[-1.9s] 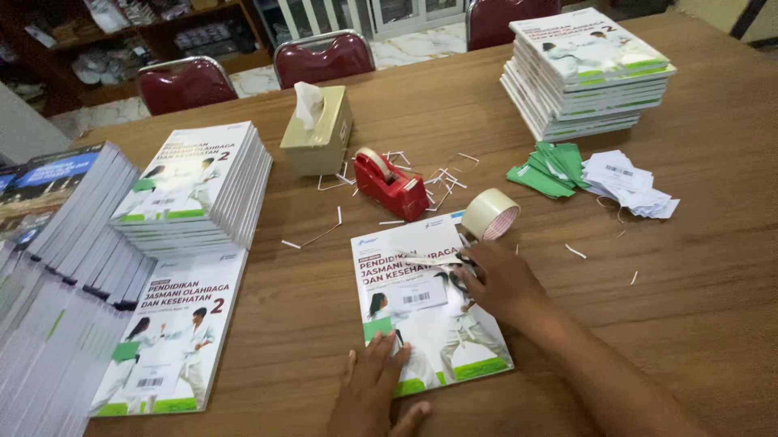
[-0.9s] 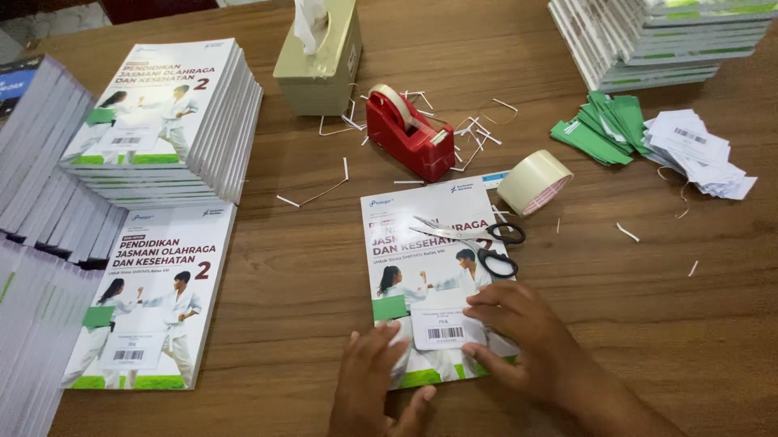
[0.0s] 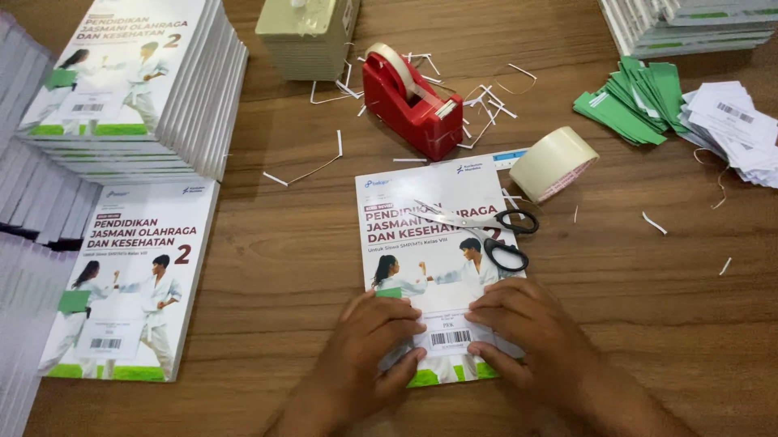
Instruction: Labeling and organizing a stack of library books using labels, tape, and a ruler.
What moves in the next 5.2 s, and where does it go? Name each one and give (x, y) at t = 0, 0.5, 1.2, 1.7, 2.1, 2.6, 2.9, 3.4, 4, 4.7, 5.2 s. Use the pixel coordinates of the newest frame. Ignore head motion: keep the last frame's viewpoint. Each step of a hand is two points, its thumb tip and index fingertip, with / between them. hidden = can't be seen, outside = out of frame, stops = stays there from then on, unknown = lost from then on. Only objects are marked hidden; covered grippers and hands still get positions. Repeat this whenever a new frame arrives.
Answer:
wide roll of clear tape: (553, 165) (553, 165) (590, 172) (519, 245) (469, 295) (466, 254) (468, 257) (466, 262) (474, 258) (481, 284) (481, 298)
left hand: (419, 358)/(419, 334) (431, 374)/(413, 312) (433, 390)/(395, 282) (466, 339)/(415, 217) (465, 345)/(439, 247) (456, 305)/(432, 253) (446, 300)/(434, 267) (434, 287)/(430, 282) (429, 282)/(432, 283) (438, 280)/(418, 271) (443, 288)/(440, 289)
right hand: (472, 351)/(469, 319) (525, 301)/(528, 266) (612, 206)/(627, 157) (487, 316)/(528, 223) (446, 357)/(476, 287) (463, 308)/(477, 280) (461, 310)/(476, 286) (471, 313)/(481, 297) (474, 297)/(491, 291) (474, 325)/(489, 312) (476, 332)/(477, 311)

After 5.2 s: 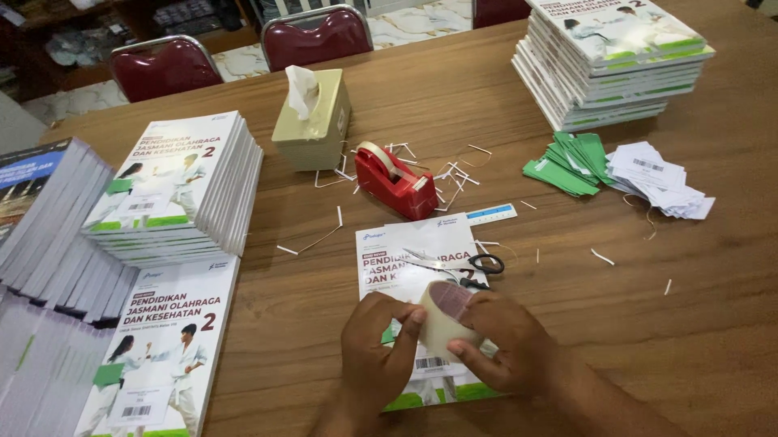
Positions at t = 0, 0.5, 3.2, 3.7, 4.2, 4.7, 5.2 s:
wide roll of clear tape: (451, 320) (468, 315) hidden hidden hidden (494, 354) (491, 353)
left hand: (420, 314)/(418, 316) (425, 329)/(425, 335) (395, 361)/(388, 364) (407, 370)/(392, 349) (406, 368)/(384, 341) (406, 372)/(387, 344) (406, 363)/(403, 361)
right hand: (451, 349)/(451, 333) (472, 317)/(474, 325) unknown

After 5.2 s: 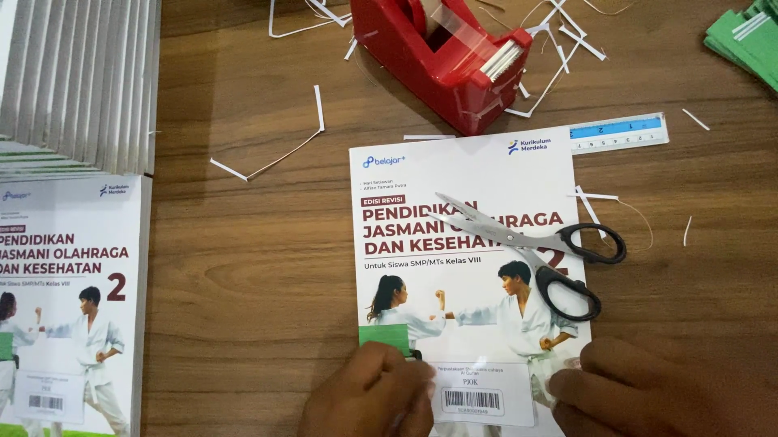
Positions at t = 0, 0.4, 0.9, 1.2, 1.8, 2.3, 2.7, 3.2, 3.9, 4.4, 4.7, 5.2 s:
wide roll of clear tape: (558, 381) (558, 386) hidden hidden hidden hidden hidden hidden (611, 423) (620, 423) (626, 429) (628, 420)
white barcode label: (477, 393) (477, 393) (477, 393) (477, 393) (477, 393) (475, 385) (484, 376) stops
left hand: (429, 395)/(425, 390) (464, 403)/(453, 423) (472, 394)/(468, 367) outside/(388, 375) (451, 412)/(402, 340) (437, 404)/(410, 358) (444, 407)/(439, 386) (469, 411)/(464, 374) outside/(489, 394) outside/(514, 369) outside/(529, 372) outside/(524, 371)
right hand: (570, 426)/(558, 410) (619, 422)/(565, 413) outside/(571, 425) outside/(585, 431) outside outside/(577, 436) outside/(578, 436) outside outside/(562, 366) outside/(597, 353) outside/(620, 382) outside/(644, 377)

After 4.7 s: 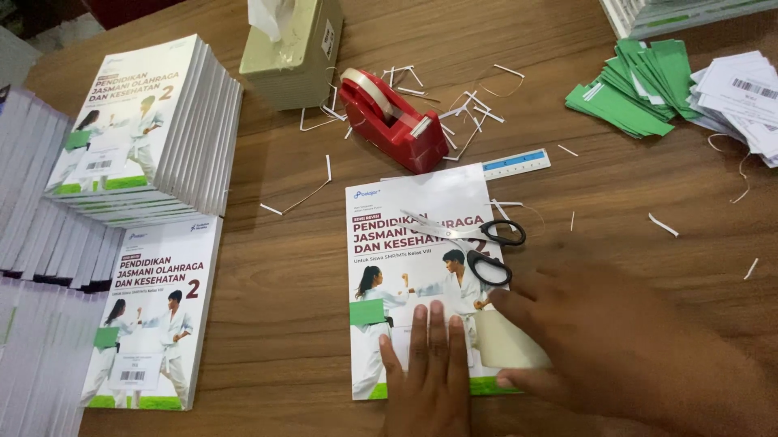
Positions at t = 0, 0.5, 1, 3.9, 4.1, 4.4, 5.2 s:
black-handled scissors: (463, 238) (463, 238) (463, 238) hidden hidden hidden (566, 402)
wide roll of clear tape: (512, 337) (517, 335) (532, 336) (518, 314) (517, 314) (517, 311) (502, 254)
left hand: (497, 395)/(460, 321) (482, 391)/(453, 317) (485, 366)/(488, 297) (478, 301)/(486, 300) (477, 302)/(488, 291) (476, 301)/(490, 290) (477, 283)/(478, 276)
right hand: (509, 381)/(505, 305) (529, 384)/(523, 303) (534, 314)/(523, 278) unknown

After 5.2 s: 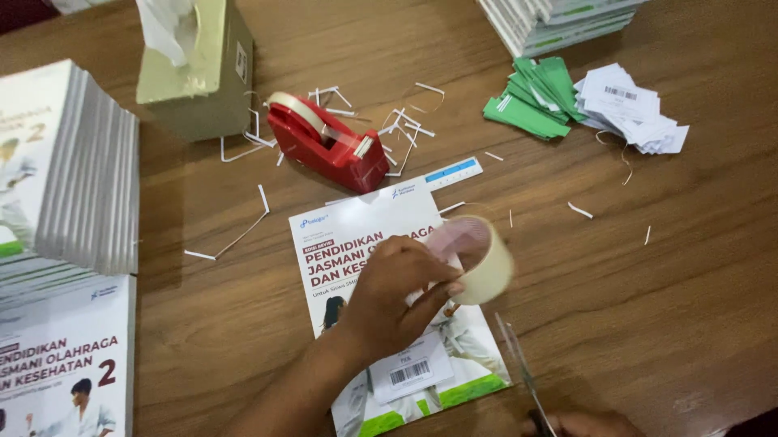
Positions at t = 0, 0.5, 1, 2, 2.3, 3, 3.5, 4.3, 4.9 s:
black-handled scissors: (530, 386) (502, 280) (449, 280) stops
wide roll of clear tape: (470, 260) (392, 244) (392, 244) (392, 244) (392, 244) (392, 244) (392, 244) (392, 244) (423, 212)
left hand: (455, 292)/(454, 286) (393, 330)/(388, 310) (376, 393)/(365, 352) (380, 396)/(361, 337) (376, 396)/(359, 335) (385, 401)/(367, 332) (376, 435)/(354, 324) outside/(351, 328) (382, 407)/(347, 319)
right hand: outside/(530, 430) (504, 329)/(510, 283) (446, 353)/(444, 299) (431, 406)/(433, 330) (435, 406)/(453, 318) (436, 417)/(452, 338) (405, 436)/(424, 331) (392, 325)/(376, 285) (457, 239)/(445, 232)

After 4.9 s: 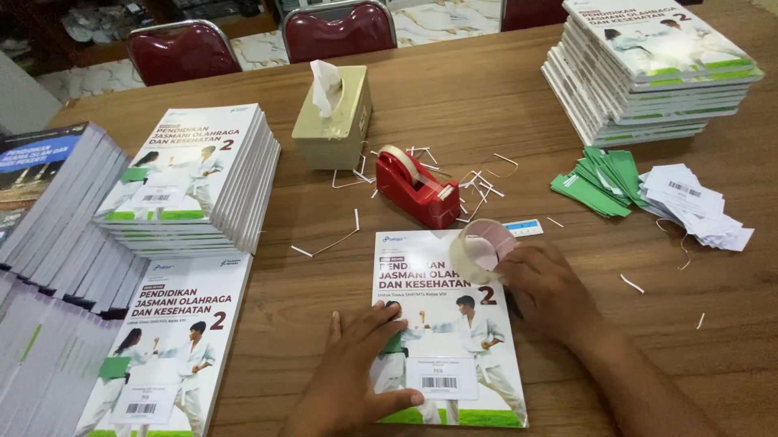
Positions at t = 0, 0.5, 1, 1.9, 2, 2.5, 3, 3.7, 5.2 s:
wide roll of clear tape: (483, 252) (468, 286) (448, 306) (445, 345) (448, 339) (463, 321) (469, 322) (494, 335) (497, 350)
left hand: (422, 403)/(405, 326) (427, 338)/(403, 278) (427, 333)/(414, 295) (408, 325)/(406, 328) (408, 322)/(408, 325) (396, 330)/(396, 328) (413, 345)/(405, 351) (411, 344)/(405, 349) (394, 332)/(393, 338)
right hand: (508, 280)/(499, 272) (488, 328)/(486, 315) (471, 343)/(466, 332) (442, 379)/(447, 384) (444, 363)/(450, 357) (453, 343)/(464, 333) (471, 342)/(473, 344) (496, 368)/(490, 327) (498, 392)/(497, 335)

